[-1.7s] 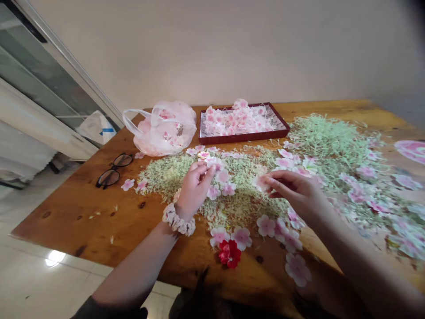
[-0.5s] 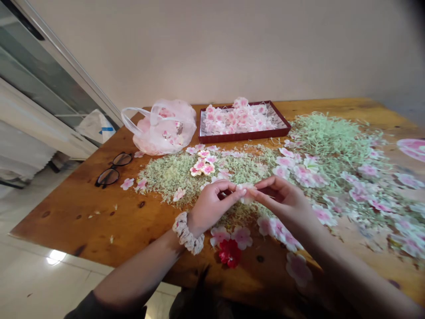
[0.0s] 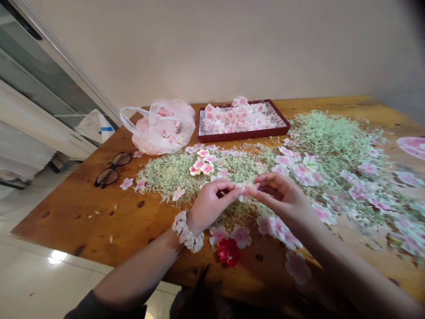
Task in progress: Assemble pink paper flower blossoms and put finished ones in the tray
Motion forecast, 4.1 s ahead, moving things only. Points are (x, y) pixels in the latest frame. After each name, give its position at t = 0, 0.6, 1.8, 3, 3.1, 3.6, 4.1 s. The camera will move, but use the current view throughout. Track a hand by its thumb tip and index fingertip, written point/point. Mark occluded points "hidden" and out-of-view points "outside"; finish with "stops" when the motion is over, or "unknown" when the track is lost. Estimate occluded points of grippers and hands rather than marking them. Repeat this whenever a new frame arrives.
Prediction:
right hand: (252, 190)/(255, 184) (252, 196)/(253, 195) (259, 189)/(258, 187) (254, 197)/(252, 195) stops

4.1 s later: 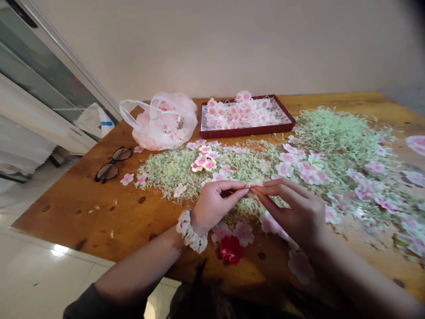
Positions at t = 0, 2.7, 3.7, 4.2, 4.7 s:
pink paper blossom: (254, 185) (399, 135) (319, 154) (285, 168) (260, 184)
right hand: (261, 193)/(257, 196) (387, 137)/(395, 133) (322, 153)/(327, 152) (286, 167)/(287, 167) (260, 183)/(260, 184)

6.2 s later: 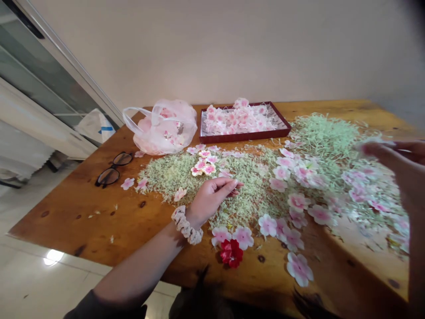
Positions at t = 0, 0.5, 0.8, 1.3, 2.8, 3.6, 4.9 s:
pink paper blossom: hidden (332, 152) (314, 158) (269, 183) (251, 224) (253, 229) (247, 219)
left hand: (239, 182)/(243, 185) (240, 184)/(247, 188) (240, 185)/(247, 192) (254, 204)/(260, 210) (247, 202)/(236, 220) (258, 216)/(249, 230) (258, 211)/(248, 222)

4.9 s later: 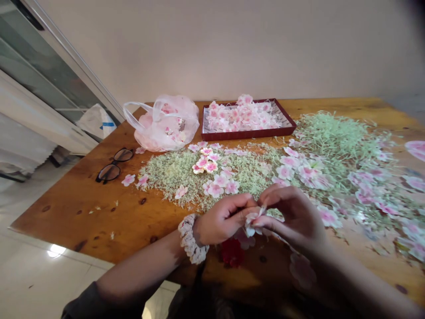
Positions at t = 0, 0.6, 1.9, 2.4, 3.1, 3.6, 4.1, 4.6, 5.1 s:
pink paper blossom: (254, 222) (253, 202) (207, 163) (201, 164) stops
pink paper blossom: hidden hidden hidden hidden (260, 183) (251, 191) (249, 190) stops
pink paper petal layer: (232, 187) (232, 187) (232, 187) (232, 187) (230, 189) (249, 201) hidden hidden hidden
left hand: (262, 212)/(251, 223) (254, 196)/(255, 205) (223, 182)/(214, 178) (225, 175)/(226, 166) (234, 188)/(226, 186) (243, 187)/(245, 188) (247, 187)/(248, 191) (249, 190)/(247, 191) (250, 192)/(248, 191)
right hand: (256, 221)/(267, 204) (255, 205)/(255, 197) (262, 193)/(270, 201) (262, 192)/(261, 190) (268, 184)/(268, 183) (262, 197)/(263, 198) (258, 193)/(259, 195) (258, 194)/(266, 193) (259, 193)/(267, 192)

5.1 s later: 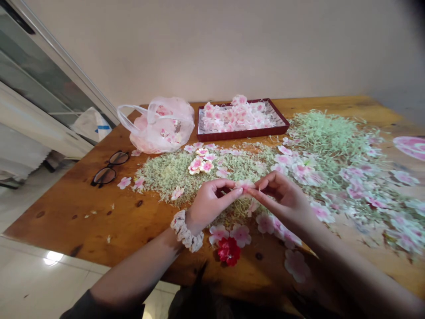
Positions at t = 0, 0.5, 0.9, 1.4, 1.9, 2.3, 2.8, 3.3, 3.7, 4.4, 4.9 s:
pink paper blossom: (244, 186) (241, 187) (240, 187) (241, 188) (241, 188) (242, 189) (242, 190) (247, 190) (249, 190) (249, 190) (253, 193)
left hand: (244, 190)/(243, 189) (239, 187)/(239, 189) (239, 187)/(238, 189) (240, 188)/(240, 191) (241, 188)/(240, 191) (241, 189)/(240, 192) (241, 189)/(240, 192) (247, 194)/(248, 196) (245, 195)/(249, 193) (245, 195)/(250, 191) (244, 196)/(254, 192)
right hand: (253, 191)/(261, 190) (264, 191)/(265, 193) (271, 181)/(273, 181) (274, 180)/(268, 171) (273, 177)/(270, 172) (274, 175)/(276, 176) (269, 182)/(268, 180) (257, 205)/(253, 206) (257, 202)/(249, 203) (256, 193)/(252, 192) (251, 195)/(246, 189)

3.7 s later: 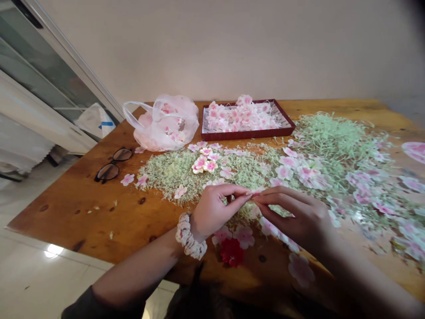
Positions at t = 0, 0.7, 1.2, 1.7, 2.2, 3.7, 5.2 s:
pink paper blossom: (254, 191) (255, 191) (259, 194) (280, 183) (288, 206) (257, 218) (247, 209)
left hand: (250, 196)/(254, 195) (250, 196)/(255, 192) (250, 197)/(259, 193) (245, 215)/(245, 210) (250, 200)/(250, 201) (258, 210)/(249, 224) (249, 199)/(251, 206)
right hand: (262, 204)/(255, 204) (262, 195)/(258, 193) (256, 197)/(252, 190) (282, 181)/(281, 183) (287, 205)/(287, 203) (258, 218)/(259, 220) (255, 207)/(260, 207)

